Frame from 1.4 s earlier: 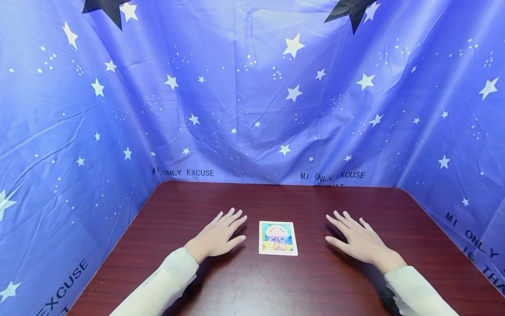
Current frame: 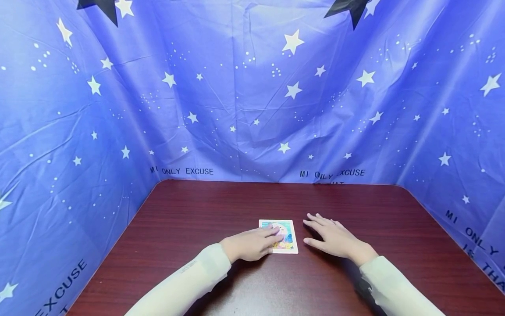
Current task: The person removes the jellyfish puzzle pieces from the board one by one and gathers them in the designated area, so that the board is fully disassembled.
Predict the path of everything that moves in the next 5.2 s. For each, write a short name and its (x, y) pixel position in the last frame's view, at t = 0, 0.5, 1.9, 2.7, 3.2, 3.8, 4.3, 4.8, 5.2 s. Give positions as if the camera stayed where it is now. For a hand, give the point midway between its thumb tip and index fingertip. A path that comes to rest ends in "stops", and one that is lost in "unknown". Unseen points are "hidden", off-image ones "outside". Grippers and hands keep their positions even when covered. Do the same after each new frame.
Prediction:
right hand: (309, 232) (295, 231) (292, 234) (293, 229) (292, 228) (290, 227) (289, 228) (292, 226) (300, 223)

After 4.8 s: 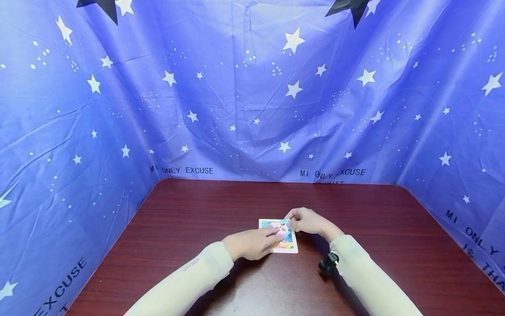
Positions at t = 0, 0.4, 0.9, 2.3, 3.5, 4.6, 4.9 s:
blue and pink corner puzzle piece: (287, 224) (295, 223) (325, 223) (368, 228) stops
right hand: (292, 225) (300, 223) (330, 224) (372, 227) (367, 224) (307, 226) (295, 228)

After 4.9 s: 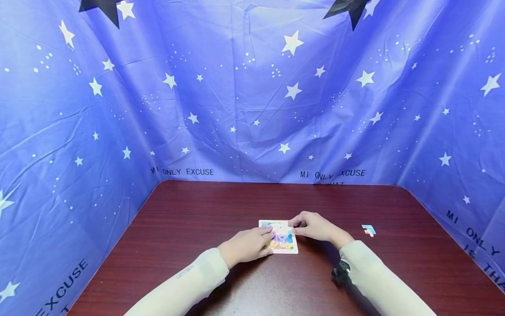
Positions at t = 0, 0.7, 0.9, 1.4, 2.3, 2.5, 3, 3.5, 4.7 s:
pale pink edge puzzle piece: (277, 226) (277, 226) (277, 226) (277, 226) (277, 226) (276, 226) (276, 224) (279, 226) (348, 228)
right hand: (295, 229) (286, 230) (286, 230) (286, 230) (283, 227) (283, 227) (283, 226) (287, 223) (350, 227)

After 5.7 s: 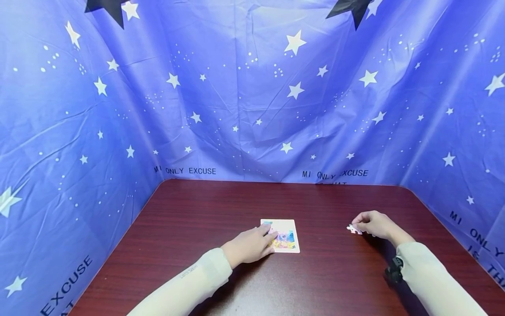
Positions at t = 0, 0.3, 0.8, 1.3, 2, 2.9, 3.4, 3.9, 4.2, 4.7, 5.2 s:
turquoise corner puzzle piece: (267, 223) (267, 223) (267, 223) (267, 223) (267, 223) (268, 225) (268, 224) (272, 224) (282, 222) (307, 222) (331, 224)
right hand: (359, 228) (358, 226) (338, 222) (303, 225) (279, 226) (275, 224) (272, 223) (277, 221) (287, 221) (312, 220) (335, 223)

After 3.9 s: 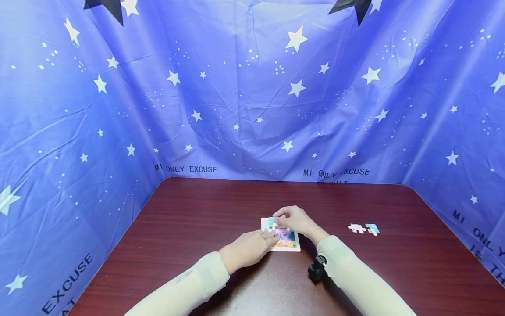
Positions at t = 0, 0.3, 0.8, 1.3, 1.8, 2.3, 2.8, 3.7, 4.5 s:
turquoise corner puzzle piece: (272, 223) (283, 221) (308, 221) (332, 223) (341, 226) (341, 227) (341, 227) hidden (342, 227)
right hand: (278, 220) (288, 220) (313, 219) (336, 222) (345, 226) (347, 226) (347, 227) (328, 226) (296, 233)

